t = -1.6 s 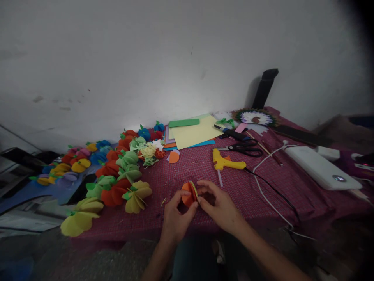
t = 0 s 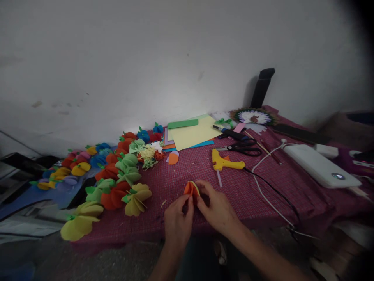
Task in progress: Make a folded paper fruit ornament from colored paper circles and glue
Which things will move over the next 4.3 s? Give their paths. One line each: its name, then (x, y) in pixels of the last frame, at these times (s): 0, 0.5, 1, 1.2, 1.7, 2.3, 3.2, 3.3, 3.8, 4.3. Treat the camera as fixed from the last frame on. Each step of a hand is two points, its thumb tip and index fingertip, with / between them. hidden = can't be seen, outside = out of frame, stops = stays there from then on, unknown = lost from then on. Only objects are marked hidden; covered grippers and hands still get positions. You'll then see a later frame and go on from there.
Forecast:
right hand: (199, 197)/(194, 183) (200, 194)/(195, 183) (200, 193)/(196, 183) (198, 198)/(196, 182) (199, 196)/(197, 182) (199, 194)/(196, 183) (198, 196)/(192, 186) (199, 197)/(192, 188) (198, 202)/(190, 196) (198, 201)/(191, 198)

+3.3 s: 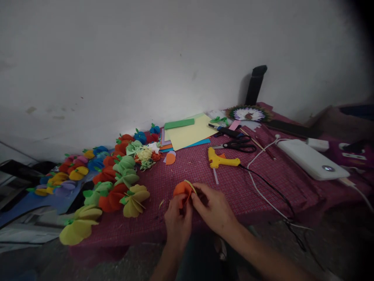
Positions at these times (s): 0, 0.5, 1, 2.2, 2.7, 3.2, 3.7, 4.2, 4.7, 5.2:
orange and yellow folded paper fruit ornament: (185, 191) (185, 195) (186, 195) (189, 198) (190, 198) (190, 198) (184, 196) (187, 199) (188, 198) (192, 200)
left hand: (187, 200)/(188, 197) (187, 205)/(189, 199) (187, 205)/(192, 201) (189, 205)/(190, 193) (190, 206)/(192, 203) (191, 207)/(194, 203) (186, 203)/(188, 200) (187, 203)/(188, 195) (188, 208)/(190, 204) (192, 211)/(192, 202)
right hand: (195, 195)/(188, 186) (194, 200)/(186, 194) (194, 199)/(188, 197) (196, 193)/(190, 191) (198, 196)/(191, 186) (198, 201)/(194, 179) (193, 202)/(191, 177) (195, 197)/(192, 179) (196, 202)/(191, 183) (202, 196)/(201, 184)

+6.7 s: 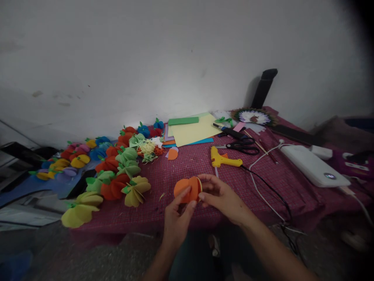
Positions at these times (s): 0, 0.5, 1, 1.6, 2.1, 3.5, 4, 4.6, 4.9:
left hand: (195, 201)/(192, 187) (195, 201)/(191, 188) (195, 201)/(190, 187) (194, 198)/(190, 187) (187, 198)/(187, 188) (191, 203)/(191, 192) (190, 200)/(192, 191) stops

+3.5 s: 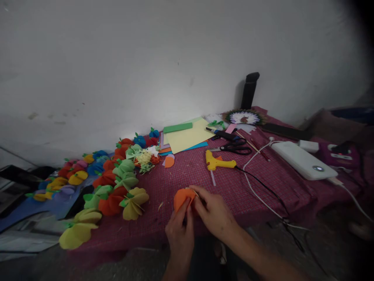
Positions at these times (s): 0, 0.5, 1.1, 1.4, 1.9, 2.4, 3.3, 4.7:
left hand: (188, 210)/(188, 199) (187, 207)/(189, 197) (188, 206)/(189, 197) (188, 204)/(187, 195) (188, 205)/(189, 196) (188, 203)/(188, 194) (186, 201)/(186, 195) (185, 198)/(185, 193)

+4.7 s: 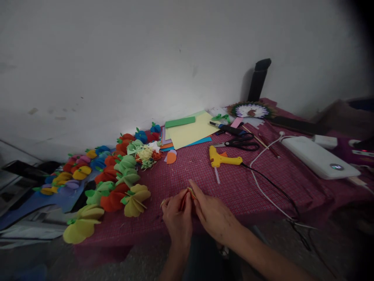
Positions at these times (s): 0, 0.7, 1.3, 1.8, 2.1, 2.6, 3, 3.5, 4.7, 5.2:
orange and yellow folded paper fruit ornament: (187, 196) (187, 198) (188, 197) (188, 195) (189, 193) (191, 188) (190, 190) (194, 184) stops
left hand: (188, 196)/(187, 192) (187, 194)/(187, 192) (186, 191)/(187, 191) (185, 189)/(185, 190) (184, 187)/(186, 187) (188, 188)/(188, 186) (186, 184)/(188, 182) (188, 189)/(191, 192) (190, 193)/(193, 189) (187, 196)/(187, 190)
right hand: (197, 202)/(189, 181) (197, 202)/(189, 181) (197, 198)/(190, 178) (198, 197)/(192, 178) (201, 194)/(195, 174) (203, 185)/(198, 167) (201, 189)/(194, 170) (208, 180)/(203, 163) (208, 178)/(204, 163) (208, 182)/(205, 167)

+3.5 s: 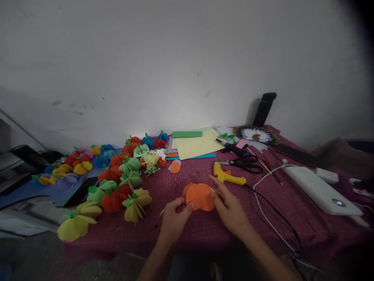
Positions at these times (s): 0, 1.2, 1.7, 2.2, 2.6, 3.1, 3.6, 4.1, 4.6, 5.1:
orange and yellow folded paper fruit ornament: (199, 196) (200, 197) (200, 198) (201, 200) (200, 199) (196, 203) (196, 202) (197, 204) (197, 207) (198, 210)
left hand: (193, 201)/(195, 205) (195, 205)/(197, 201) (192, 207)/(193, 202) (203, 214)/(203, 207) (201, 214)/(203, 210) (188, 205)/(190, 201) (190, 208)/(190, 203) (191, 208)/(192, 208) (192, 210)/(193, 211) (194, 213)/(196, 212)
right hand: (213, 194)/(209, 177) (214, 193)/(211, 178) (214, 197)/(211, 181) (210, 199)/(208, 184) (210, 200)/(207, 184) (208, 207)/(204, 188) (210, 205)/(206, 187) (208, 207)/(205, 188) (208, 205)/(203, 192) (207, 201)/(201, 196)

